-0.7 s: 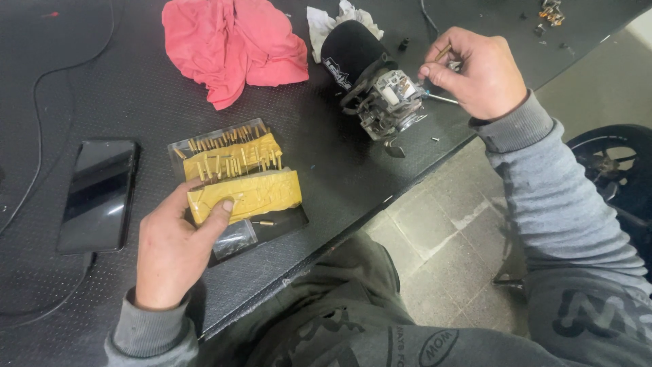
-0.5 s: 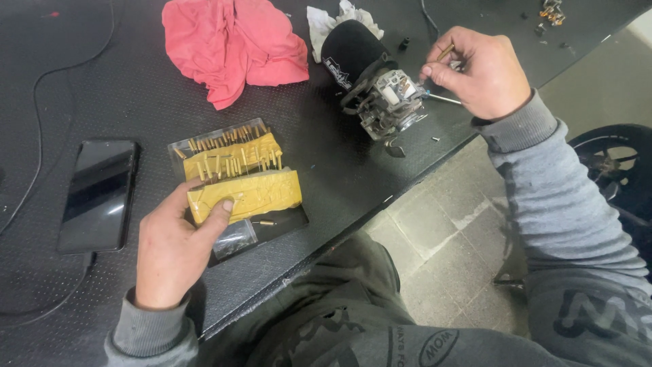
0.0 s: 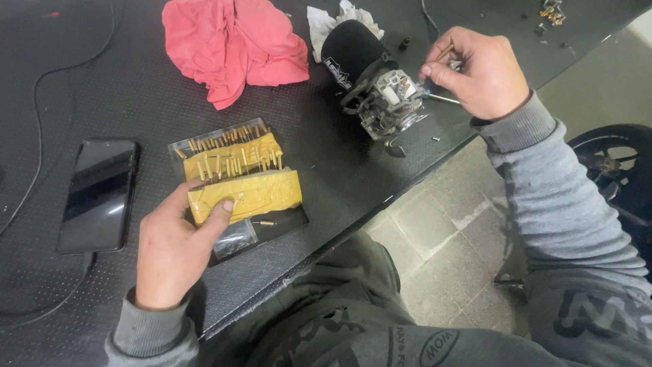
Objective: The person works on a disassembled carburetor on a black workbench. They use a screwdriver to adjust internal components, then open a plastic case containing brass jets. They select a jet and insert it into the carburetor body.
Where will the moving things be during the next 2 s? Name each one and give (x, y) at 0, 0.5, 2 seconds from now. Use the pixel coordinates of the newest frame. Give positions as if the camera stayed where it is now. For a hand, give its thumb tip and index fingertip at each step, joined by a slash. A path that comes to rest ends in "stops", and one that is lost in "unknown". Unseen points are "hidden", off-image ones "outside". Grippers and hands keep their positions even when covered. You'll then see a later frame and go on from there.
right hand: (426, 67)/(432, 62) (421, 71)/(428, 65) (418, 74)/(419, 67)

